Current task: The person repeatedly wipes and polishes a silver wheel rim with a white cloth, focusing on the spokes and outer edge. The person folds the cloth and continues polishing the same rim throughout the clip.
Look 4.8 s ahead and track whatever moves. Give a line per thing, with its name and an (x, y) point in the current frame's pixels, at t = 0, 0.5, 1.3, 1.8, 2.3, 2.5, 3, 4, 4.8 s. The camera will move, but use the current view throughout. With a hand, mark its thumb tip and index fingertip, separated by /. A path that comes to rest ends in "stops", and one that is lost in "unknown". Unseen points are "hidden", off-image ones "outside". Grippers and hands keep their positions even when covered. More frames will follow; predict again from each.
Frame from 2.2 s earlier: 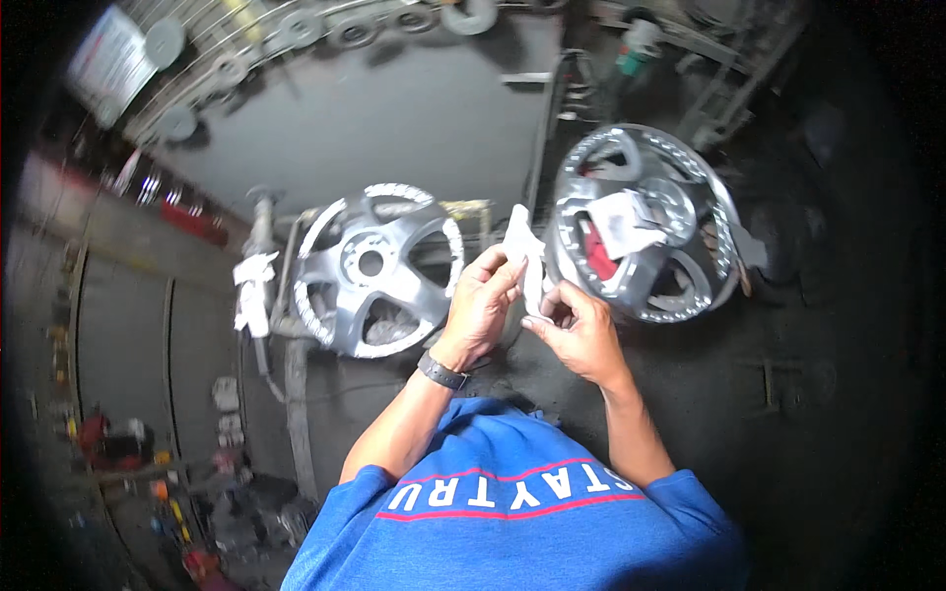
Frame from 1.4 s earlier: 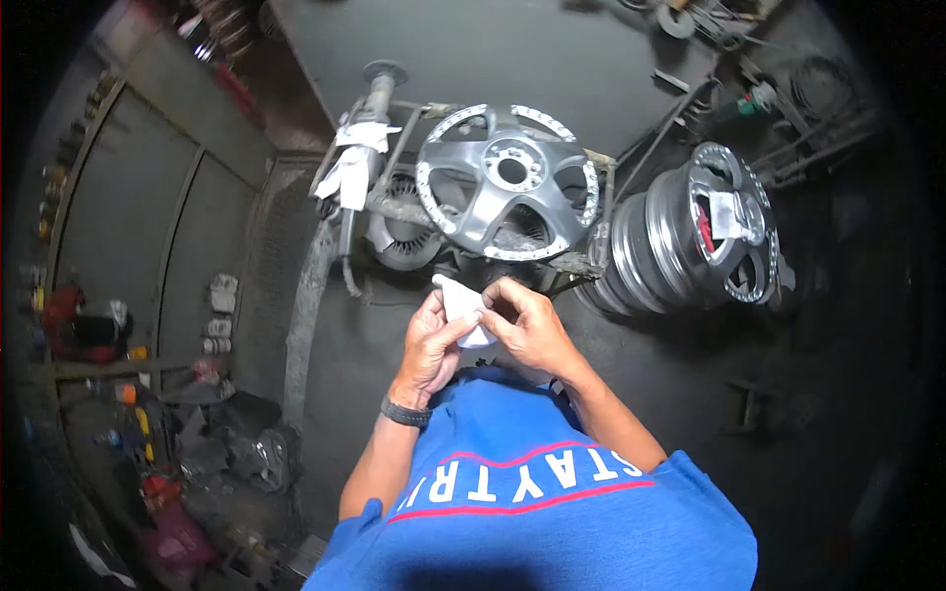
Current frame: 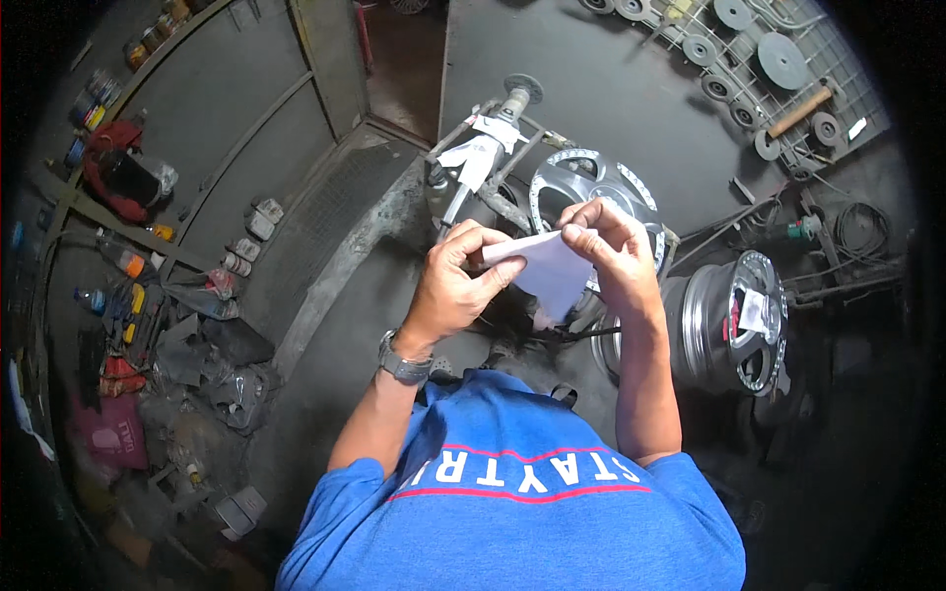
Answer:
white polishing cloth: (550, 272) (504, 305) (514, 288) (528, 296) (506, 297) (503, 300) (526, 294) (671, 235) (636, 220)
left hand: (516, 271)/(510, 251) (486, 262)/(494, 254) (506, 304)/(503, 274) (506, 289)/(507, 282) (501, 288)/(502, 288) (487, 275)/(497, 273) (516, 264)/(526, 264) (554, 197)/(551, 194) (518, 193)/(515, 195)
right hand: (569, 230)/(573, 233) (539, 283)/(534, 256) (528, 310)/(536, 273) (560, 276)/(550, 267) (529, 307)/(530, 285) (524, 326)/(517, 307) (546, 319)/(556, 295) (669, 243)/(670, 241) (614, 229)/(634, 222)

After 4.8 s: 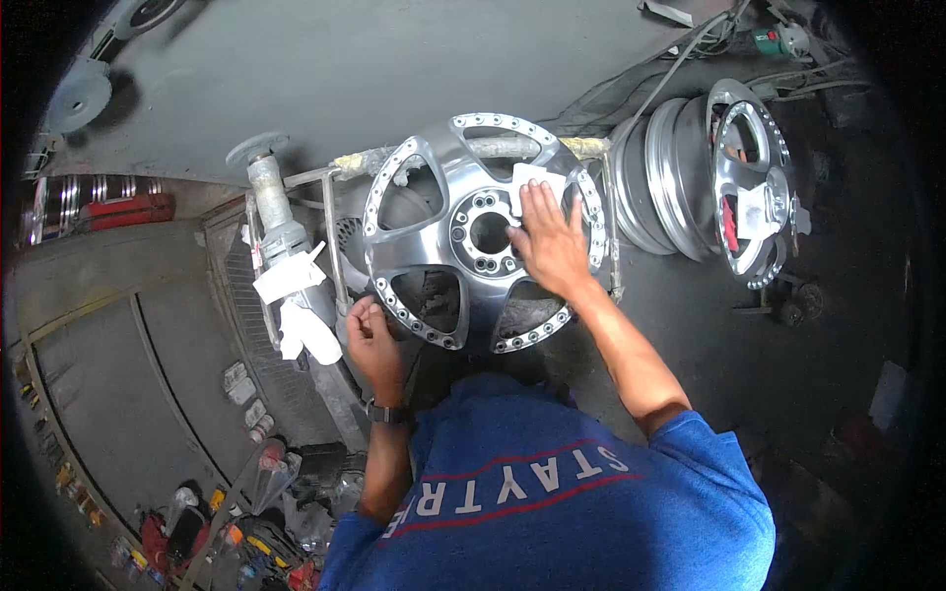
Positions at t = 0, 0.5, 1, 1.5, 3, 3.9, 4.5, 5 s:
white polishing cloth: (534, 182) (549, 168) (499, 170) (468, 177) (447, 131) (535, 122) (419, 133) (455, 148)
left hand: (374, 307)/(373, 301) (366, 304)/(368, 288) (371, 303)/(378, 287) (373, 303)/(378, 287) (372, 295)/(370, 280) (372, 297)/(366, 280) stops
right hand: (513, 225)/(533, 182) (517, 198)/(549, 167) (457, 215)/(502, 172) (437, 231)/(470, 180) (439, 184)/(454, 140) (527, 114)/(529, 119) (422, 145)/(423, 129) (446, 211)/(451, 162)

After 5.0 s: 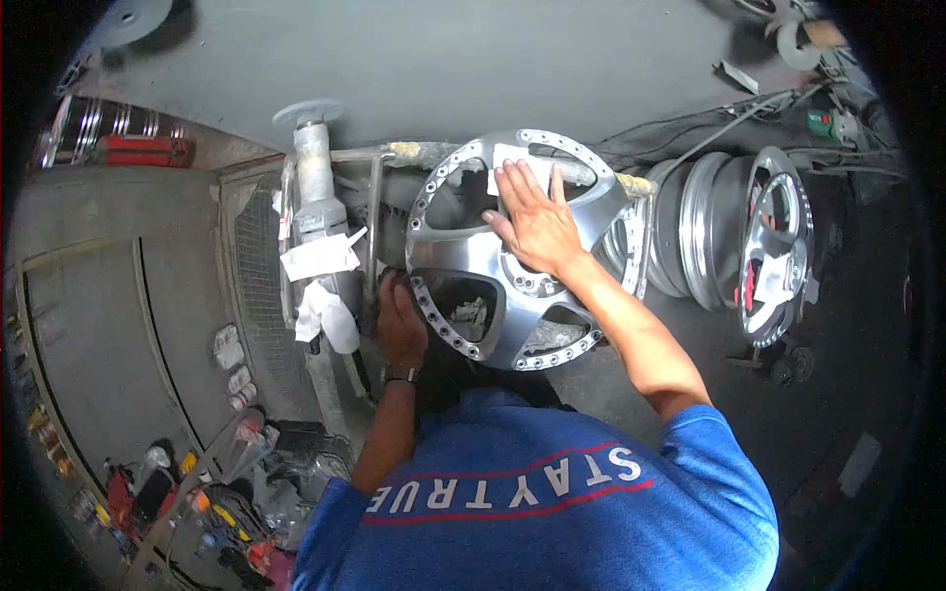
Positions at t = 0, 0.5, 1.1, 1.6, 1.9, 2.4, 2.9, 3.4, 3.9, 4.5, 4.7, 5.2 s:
white polishing cloth: (513, 163) (486, 139) (552, 130) (619, 179) (596, 200) (603, 193) (528, 179) (538, 190) (573, 201) (591, 193) (590, 191) (600, 162)
right hand: (493, 224)/(506, 176) (472, 160)/(485, 130) (555, 141)/(556, 138) (613, 191)/(619, 181) (574, 229)/(596, 198) (585, 219)/(601, 194) (494, 229)/(526, 189) (499, 237)/(536, 199) (528, 231)/(570, 200) (557, 222)/(586, 194) (556, 212)/(588, 190) (603, 174)/(607, 167)

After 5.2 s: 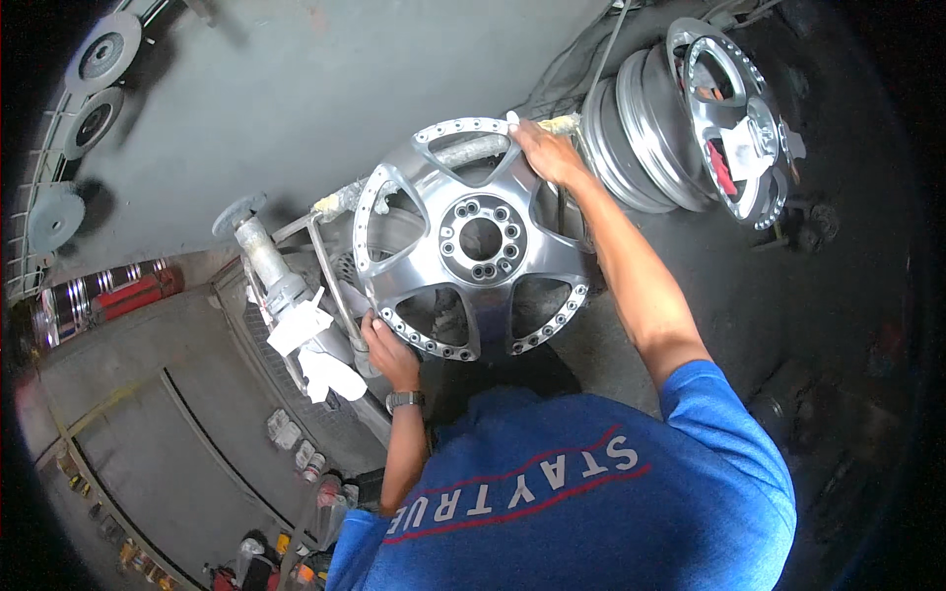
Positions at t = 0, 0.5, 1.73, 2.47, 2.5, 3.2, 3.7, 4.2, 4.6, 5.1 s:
white polishing cloth: (513, 121) (534, 160) (530, 172) (536, 165) (531, 176) (545, 130) (470, 178) (513, 176) (511, 186) (513, 155)
right hand: (518, 132)/(525, 122) (514, 194)/(532, 158) (506, 223)/(532, 180) (514, 212)/(537, 172) (514, 221)/(538, 180) (533, 146)/(552, 127) (458, 236)/(470, 186) (491, 227)/(515, 184) (492, 245)/(514, 201) (506, 188)/(518, 155)

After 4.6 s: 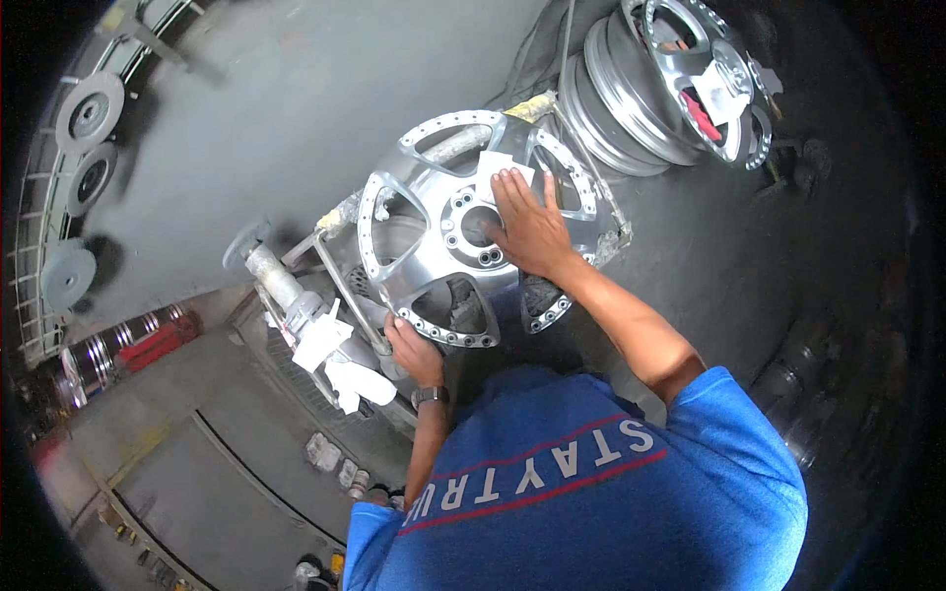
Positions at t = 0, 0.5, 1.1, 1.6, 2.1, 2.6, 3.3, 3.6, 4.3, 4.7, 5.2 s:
white polishing cloth: (500, 171) (496, 142) (499, 134) (503, 136) (521, 164) (522, 173) (516, 175) (519, 171) (508, 149) (524, 189) (519, 125)
left hand: (399, 323)/(392, 312) (388, 329)/(381, 323) (371, 346)/(373, 337) (369, 351)/(371, 346) (374, 346)/(374, 347) (379, 343)/(378, 337) (376, 344)/(377, 334) (376, 343)/(376, 335) (377, 344)/(376, 336) (380, 344)/(376, 338) (374, 347)/(373, 343)
right hand: (492, 231)/(505, 185) (496, 174)/(501, 141) (513, 148)/(502, 135) (529, 150)/(505, 135) (536, 190)/(515, 176) (532, 199)/(517, 174) (527, 198)/(517, 177) (529, 193)/(519, 175) (527, 165)/(512, 150) (533, 215)/(516, 201) (540, 145)/(515, 130)

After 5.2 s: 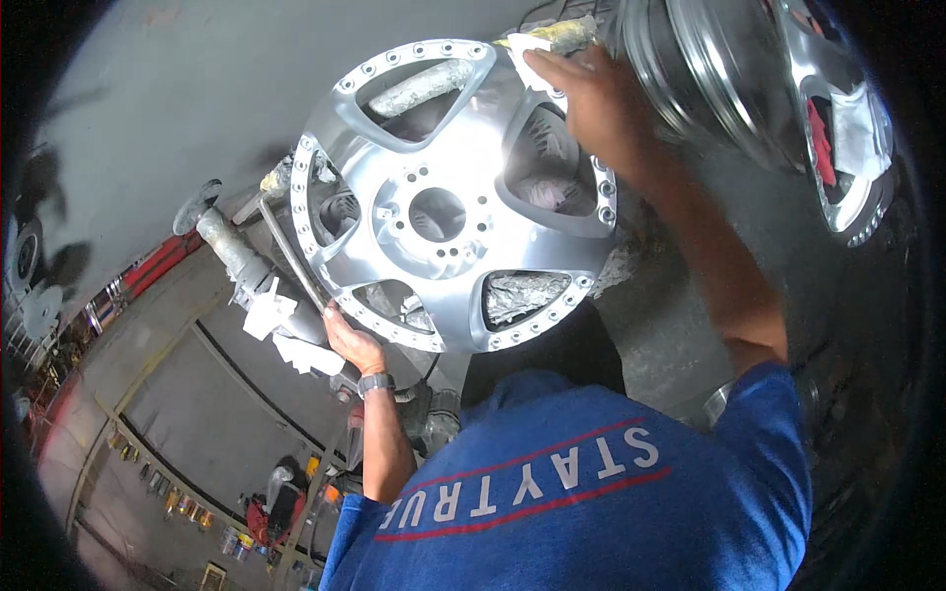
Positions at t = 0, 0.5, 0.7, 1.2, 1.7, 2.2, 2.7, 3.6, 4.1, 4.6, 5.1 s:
white polishing cloth: (532, 62) (499, 122) (523, 65) (619, 209) (625, 137) (570, 60) (559, 112) (407, 136) (393, 177) (420, 124) (481, 119)
silver five-spoke wheel rim face: (442, 207) (442, 207) (442, 207) (444, 210) (449, 202) (460, 197) (467, 188) stops
left hand: (327, 313)/(334, 299) (327, 317)/(330, 308) (326, 314)/(331, 304) (279, 226)/(313, 224) (292, 256)/(329, 256) (345, 300)/(379, 291) (339, 307)/(359, 293) (349, 305)/(367, 292) stops
right hand: (563, 97)/(524, 70) (519, 173)/(487, 148) (559, 102)/(527, 70) (624, 210)/(612, 194) (624, 143)/(615, 134) (578, 64)/(568, 65) (556, 154)/(559, 113) (423, 182)/(413, 143) (416, 211)/(399, 176) (430, 172)/(417, 134) (476, 163)/(477, 120)

